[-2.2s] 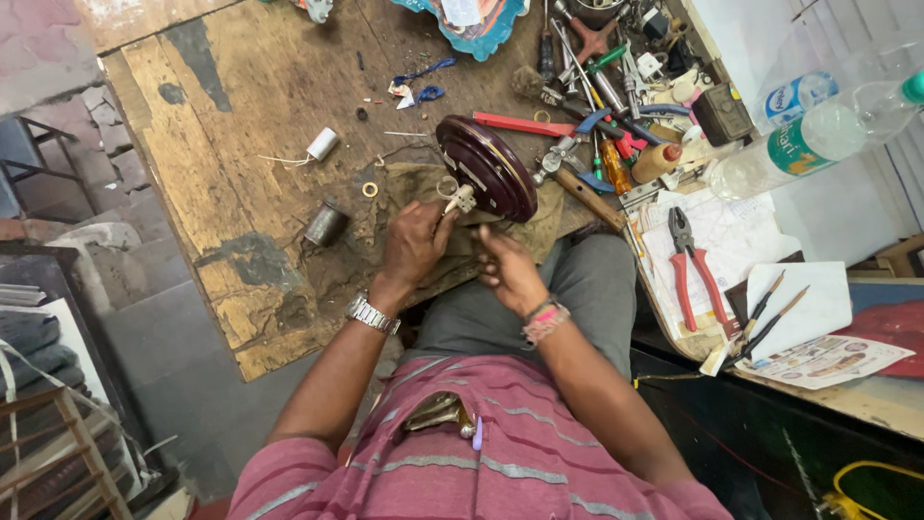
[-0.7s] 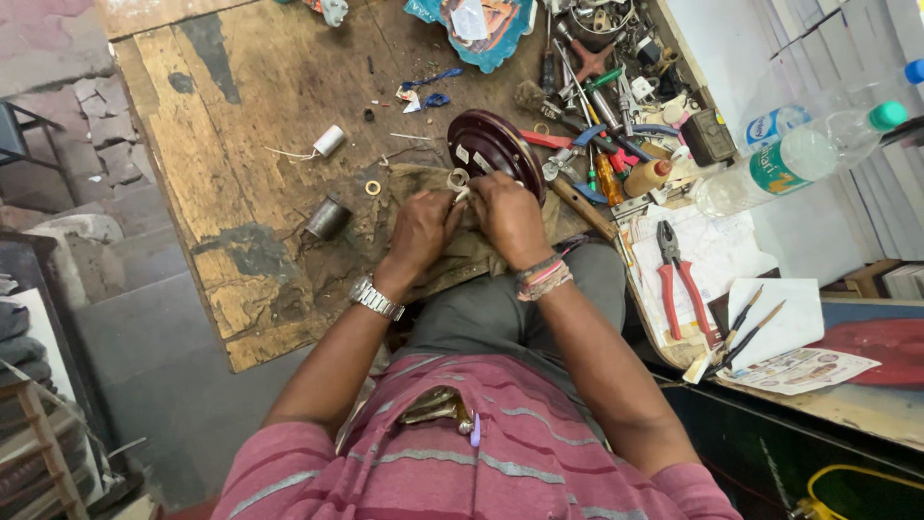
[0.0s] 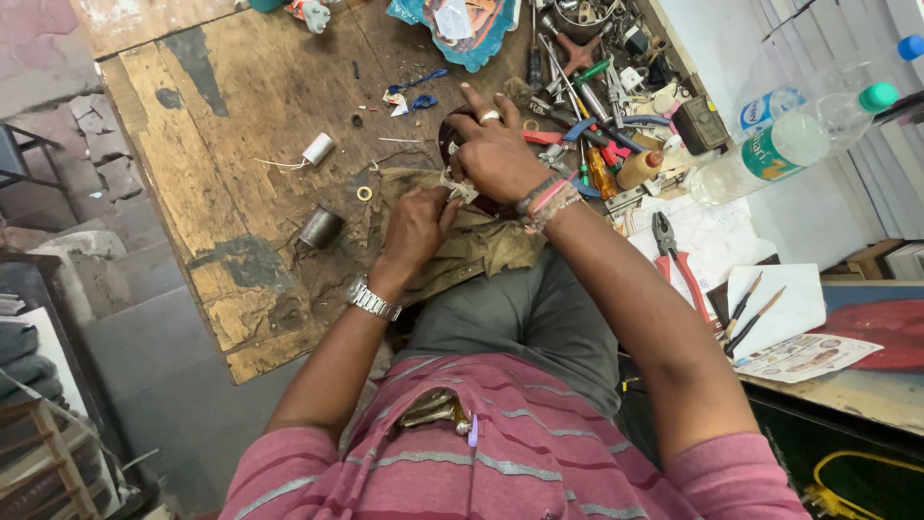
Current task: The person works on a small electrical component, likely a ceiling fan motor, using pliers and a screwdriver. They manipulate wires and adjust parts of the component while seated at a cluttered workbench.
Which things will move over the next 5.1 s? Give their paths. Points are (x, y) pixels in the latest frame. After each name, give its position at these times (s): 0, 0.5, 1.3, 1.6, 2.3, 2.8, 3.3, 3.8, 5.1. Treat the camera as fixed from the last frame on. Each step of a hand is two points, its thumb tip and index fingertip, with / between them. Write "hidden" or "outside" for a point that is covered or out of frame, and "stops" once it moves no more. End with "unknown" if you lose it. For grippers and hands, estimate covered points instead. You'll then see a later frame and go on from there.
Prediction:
maroon ceiling fan motor: (479, 156) (481, 155) (485, 155) (483, 160) (489, 165) (494, 155) (498, 150) (516, 149) (518, 144)
small green-handled screwdriver: (585, 172) (585, 172) (585, 172) (585, 172) (585, 172) (585, 172) (592, 166) (600, 160) (594, 118)
left hand: (461, 202)/(449, 201) (461, 200)/(449, 201) (464, 200)/(450, 201) (461, 204)/(447, 208) (458, 214)/(448, 214) (467, 199)/(458, 200) (469, 191)/(458, 191) (484, 187)/(478, 182) (486, 184)/(475, 184)
right hand: (463, 175)/(462, 180) (461, 172)/(462, 180) (465, 174)/(464, 178) (461, 164)/(467, 163) (460, 177)/(468, 175) (475, 168)/(476, 167) (556, 105)/(553, 91) (605, 160)/(609, 155) (585, 118)/(591, 97)

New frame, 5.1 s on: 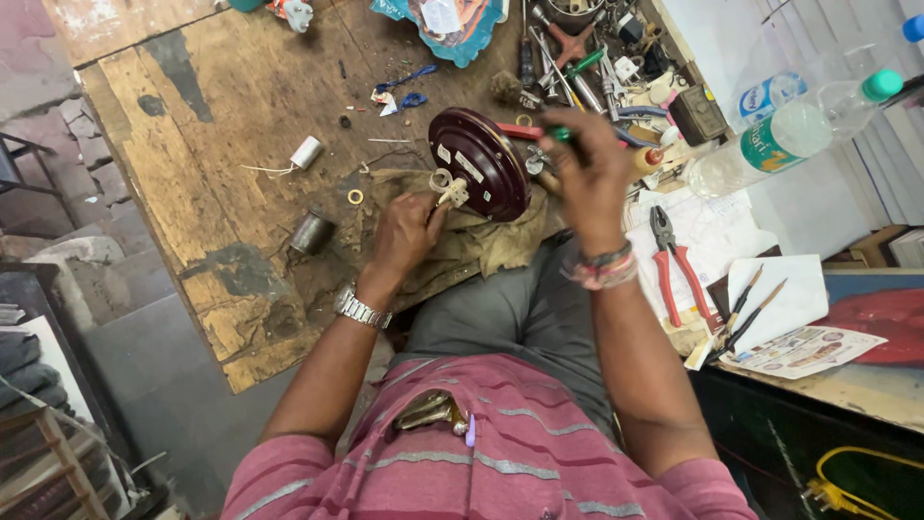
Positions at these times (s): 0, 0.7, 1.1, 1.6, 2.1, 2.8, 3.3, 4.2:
small green-handled screwdriver: (559, 134) (481, 165) (479, 163) (476, 165) (470, 176) (517, 173) (473, 230) (490, 239)
right hand: (543, 140)/(547, 118) (469, 177)/(479, 142) (467, 173)/(478, 139) (466, 178)/(468, 142) (462, 189)/(461, 157) (505, 180)/(514, 155) (461, 223)/(461, 213) (475, 233)/(479, 225)

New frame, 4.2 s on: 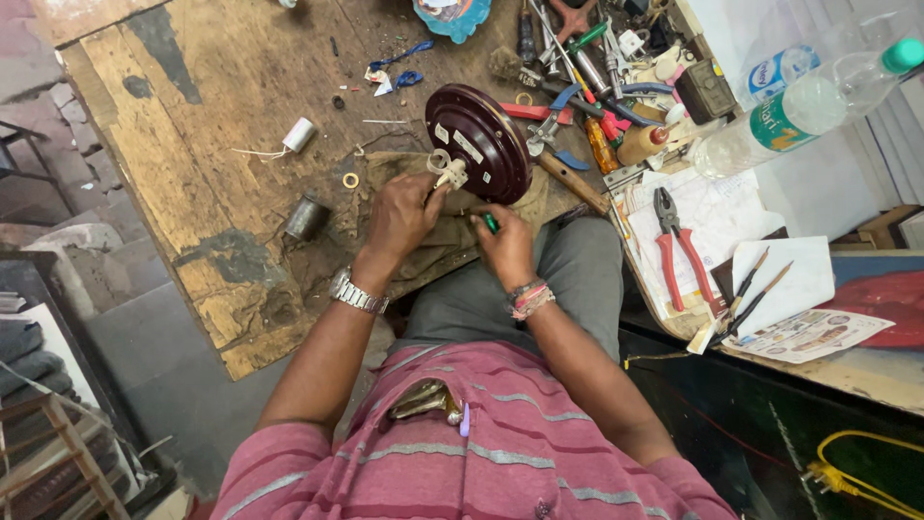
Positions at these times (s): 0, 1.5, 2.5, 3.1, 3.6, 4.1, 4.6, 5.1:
maroon ceiling fan motor: (478, 143) (489, 136) (487, 132) (492, 130) (490, 130) (490, 130) stops
small green-handled screwdriver: (489, 222) (503, 205) (471, 179) (462, 178) (481, 176) (477, 180) (475, 178) (466, 178)
right hand: (474, 216)/(477, 207) (489, 203)/(486, 183) (470, 182)/(465, 160) (472, 179)/(462, 160) (479, 176)/(473, 153) (477, 176)/(469, 153) (473, 182)/(469, 155) (477, 176)/(466, 157)

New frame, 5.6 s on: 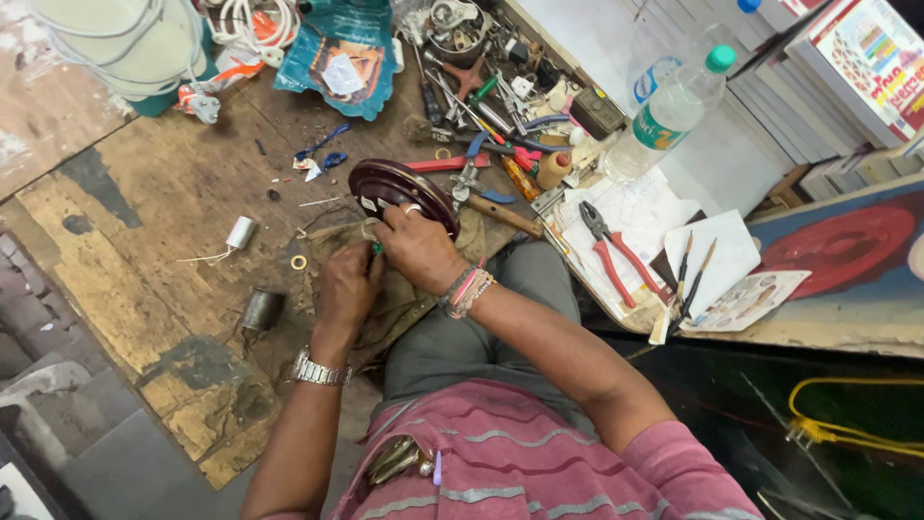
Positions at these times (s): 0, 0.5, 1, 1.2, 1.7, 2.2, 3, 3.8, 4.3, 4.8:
maroon ceiling fan motor: (404, 201) (410, 197) (410, 195) (408, 196) (415, 186) (418, 187) (436, 195) (436, 187) stops
small green-handled screwdriver: (377, 248) (384, 241) (386, 237) (386, 238) (424, 228) (424, 231) (421, 237) (419, 227) (429, 230) (436, 227)
left hand: (381, 253)/(373, 255) (389, 248)/(378, 253) (388, 247)/(378, 250) (387, 246)/(377, 250) (403, 236)/(394, 232) (405, 236)/(397, 231) (418, 243)/(411, 244) (420, 233)/(408, 239) (417, 231)/(406, 235) (423, 229)/(413, 227)
right hand: (390, 242)/(384, 235) (397, 237)/(386, 226) (400, 238)/(390, 228) (400, 234)/(388, 226) (425, 228)/(411, 217) (425, 230)/(409, 218) (431, 233)/(424, 225) (430, 225)/(424, 219) (439, 224)/(424, 214) (442, 223)/(425, 211)

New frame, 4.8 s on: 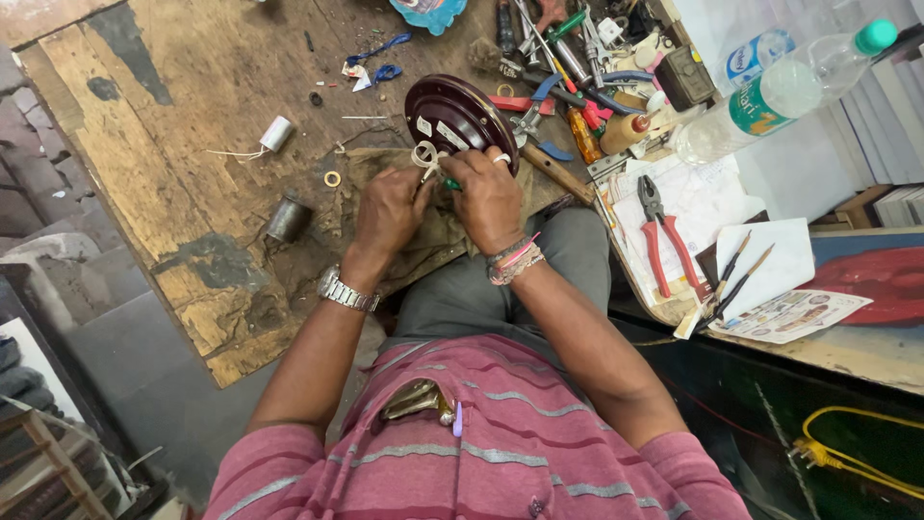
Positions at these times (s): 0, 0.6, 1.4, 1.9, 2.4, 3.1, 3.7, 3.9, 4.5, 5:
maroon ceiling fan motor: (461, 127) (462, 126) (464, 130) (465, 132) (467, 132) (472, 144) (486, 145) stops
small green-handled screwdriver: (450, 185) (452, 183) (447, 177) (442, 179) (484, 205) (536, 207) (538, 197) (536, 199) (596, 152) (596, 152)
left hand: (433, 184)/(422, 179) (438, 183)/(427, 176) (441, 186)/(427, 186) (441, 190)/(429, 190) (441, 184)/(431, 181) (465, 132)/(458, 129) (436, 248)/(408, 216) (446, 242)/(417, 209) (464, 235)/(435, 203) (462, 226)/(436, 195)
right hand: (458, 181)/(441, 162) (461, 176)/(445, 159) (443, 172)/(450, 168) (437, 170)/(455, 172) (469, 201)/(475, 191) (529, 210)/(540, 200) (531, 211)/(544, 202) (537, 216)/(537, 200) (597, 174)/(606, 165) (544, 220)/(540, 204)

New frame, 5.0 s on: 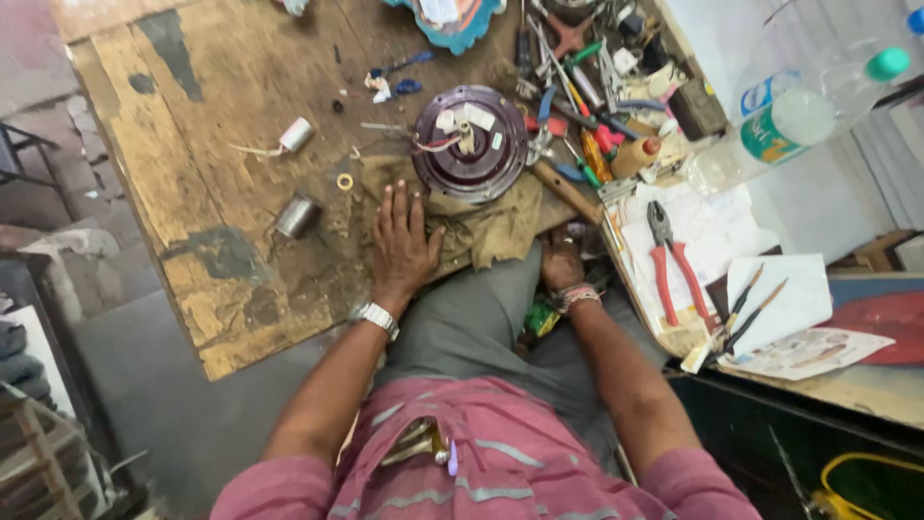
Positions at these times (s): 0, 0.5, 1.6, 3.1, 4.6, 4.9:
maroon ceiling fan motor: (469, 143) (469, 143) (469, 143) (469, 143) (488, 123) (501, 129)
left hand: (443, 228)/(416, 192) (457, 215)/(432, 180) (467, 210)/(445, 182) (476, 225)/(450, 194) (467, 173)/(448, 130) (502, 149)/(484, 94)
right hand: (534, 232)/(531, 216) (520, 220)/(514, 206) (521, 199)/(521, 195) (578, 278)/(574, 268) (495, 185)/(501, 172) (505, 184)/(506, 174)

